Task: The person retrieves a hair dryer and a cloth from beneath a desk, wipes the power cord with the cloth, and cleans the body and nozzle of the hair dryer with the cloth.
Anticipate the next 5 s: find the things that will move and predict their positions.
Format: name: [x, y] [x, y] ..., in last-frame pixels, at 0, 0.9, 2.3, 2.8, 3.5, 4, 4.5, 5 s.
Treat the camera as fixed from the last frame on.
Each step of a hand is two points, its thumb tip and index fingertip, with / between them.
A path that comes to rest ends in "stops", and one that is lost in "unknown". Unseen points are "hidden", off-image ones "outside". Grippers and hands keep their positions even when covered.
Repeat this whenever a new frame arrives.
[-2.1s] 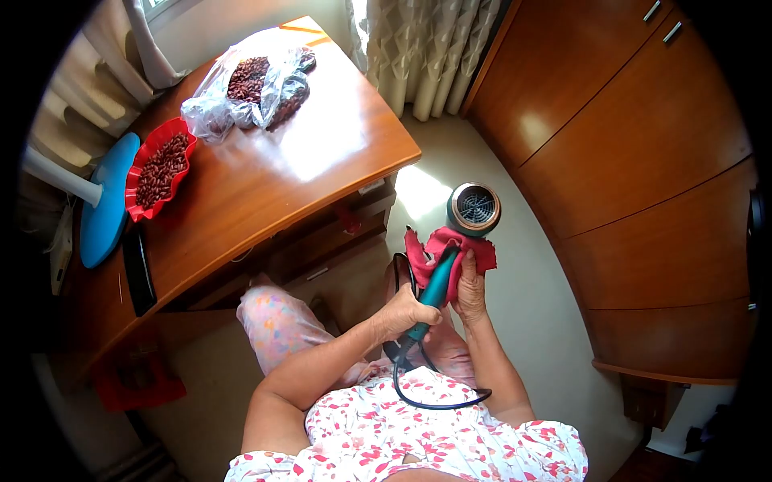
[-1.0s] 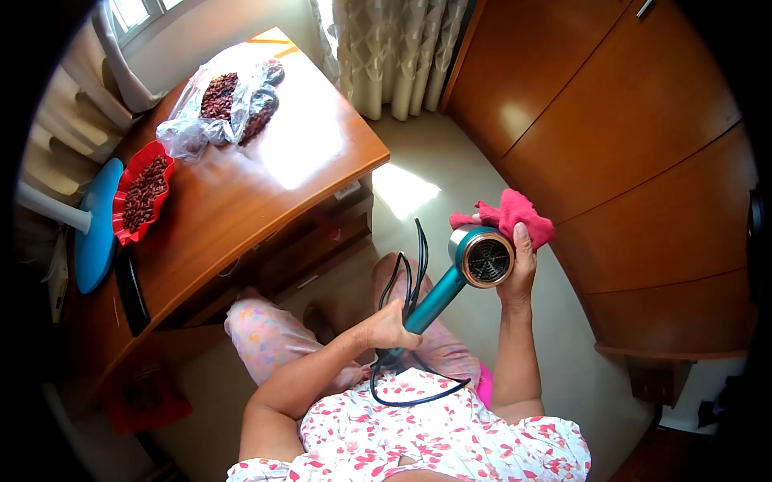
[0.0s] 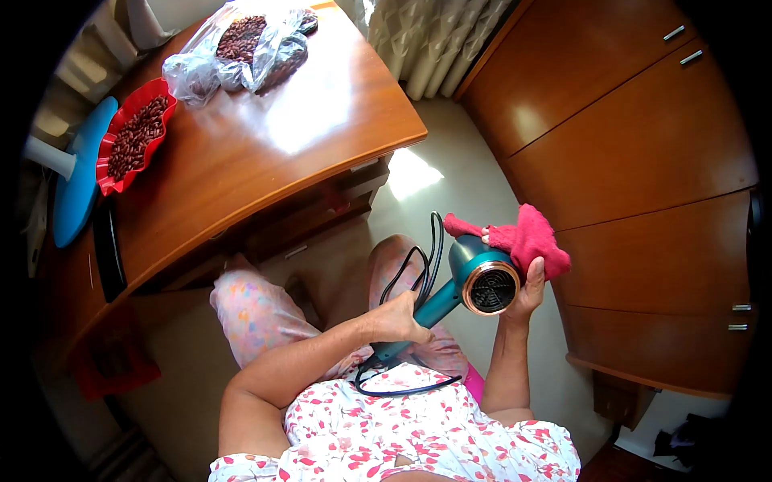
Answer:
teal hair dryer with black cord: [460, 287] [452, 286] [446, 271] [446, 276] [449, 276] [449, 275] [445, 264] [432, 262]
pinkish-red cloth: [527, 240] [522, 235] [518, 242] [517, 241] [518, 243] [519, 243] [499, 258] [465, 237]
left hand: [429, 338]/[422, 324] [427, 333]/[423, 325] [426, 325]/[420, 321] [428, 327]/[422, 321] [427, 328]/[423, 322] [428, 326]/[420, 319] [427, 319]/[420, 315] [422, 311]/[416, 304]
right hand: [541, 260]/[514, 233] [533, 256]/[508, 231] [480, 270]/[493, 234] [483, 277]/[490, 239] [488, 272]/[491, 234] [488, 274]/[492, 237] [501, 292]/[502, 247] [460, 253]/[481, 231]

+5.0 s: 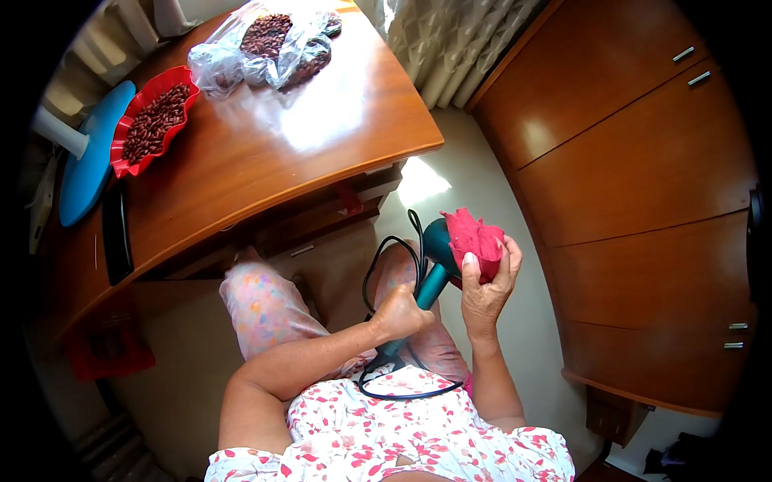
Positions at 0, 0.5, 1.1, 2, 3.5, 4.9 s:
teal hair dryer with black cord: [440, 268] [443, 267] [442, 266] [451, 273] [440, 250] [442, 259]
pinkish-red cloth: [475, 243] [488, 239] [490, 233] [504, 244] [479, 226] [494, 238]
right hand: [469, 258]/[490, 238] [487, 245]/[491, 238] [496, 236]/[489, 234] [527, 253]/[508, 232] [457, 245]/[472, 224] [505, 224]/[492, 224]

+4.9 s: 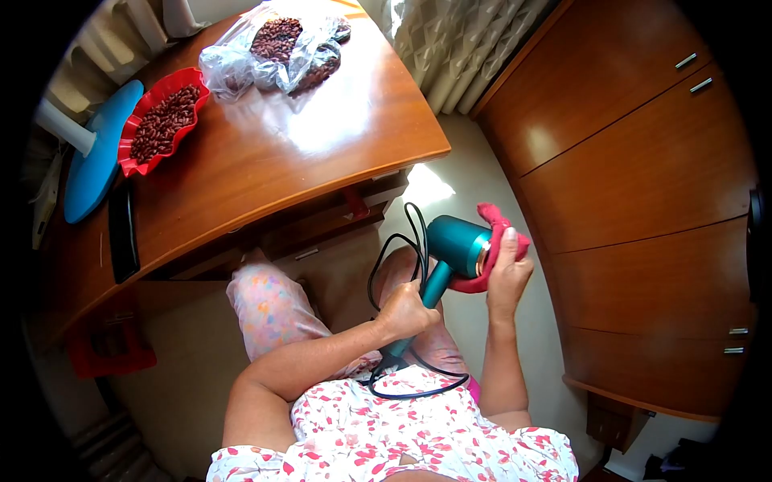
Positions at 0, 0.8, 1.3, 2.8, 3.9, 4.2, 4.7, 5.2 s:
teal hair dryer with black cord: [446, 264] [442, 262] [449, 265] [471, 302] [451, 255] [464, 258] [470, 251] [455, 238]
pinkish-red cloth: [498, 243] [490, 236] [500, 241] [486, 252] [441, 289] [431, 272] [445, 267] [483, 275]
left hand: [432, 312]/[425, 305] [427, 311]/[416, 302] [431, 315]/[424, 306] [433, 337]/[428, 315] [432, 300]/[418, 288] [436, 301]/[426, 287] [439, 315]/[442, 303] [435, 304]/[436, 289]
right hand: [508, 230]/[496, 229] [491, 229]/[486, 226] [514, 224]/[494, 218] [498, 247]/[472, 243] [475, 287]/[453, 247] [442, 273]/[443, 250] [457, 267]/[449, 244] [484, 257]/[503, 241]

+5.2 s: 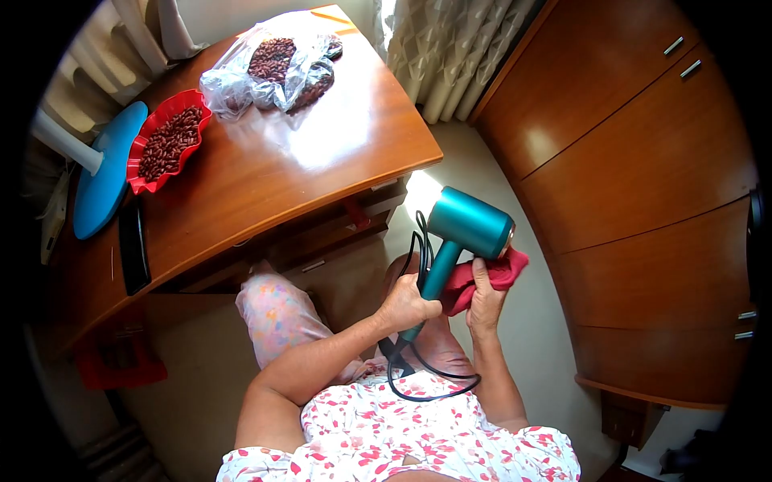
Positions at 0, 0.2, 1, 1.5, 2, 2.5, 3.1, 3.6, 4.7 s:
teal hair dryer with black cord: [454, 242] [444, 239] [431, 283] [433, 286] [439, 277] [437, 279] [452, 263] [443, 269] [465, 272]
pinkish-red cloth: [482, 277] [505, 278] [439, 241] [442, 250] [443, 253] [445, 247] [480, 247] [464, 245] [501, 284]
left hand: [437, 307]/[437, 293] [434, 303]/[432, 294] [432, 310]/[423, 305] [435, 312]/[428, 308] [433, 310]/[424, 306] [435, 311]/[426, 306] [435, 319]/[428, 314] [436, 315]/[437, 307] [434, 325]/[429, 311]
right hand: [482, 259]/[501, 243] [503, 268]/[524, 251] [426, 268]/[463, 217] [451, 250]/[478, 220] [469, 255]/[468, 230] [474, 247]/[475, 226] [509, 221]/[515, 202] [463, 261]/[469, 230] [500, 229]/[479, 242]

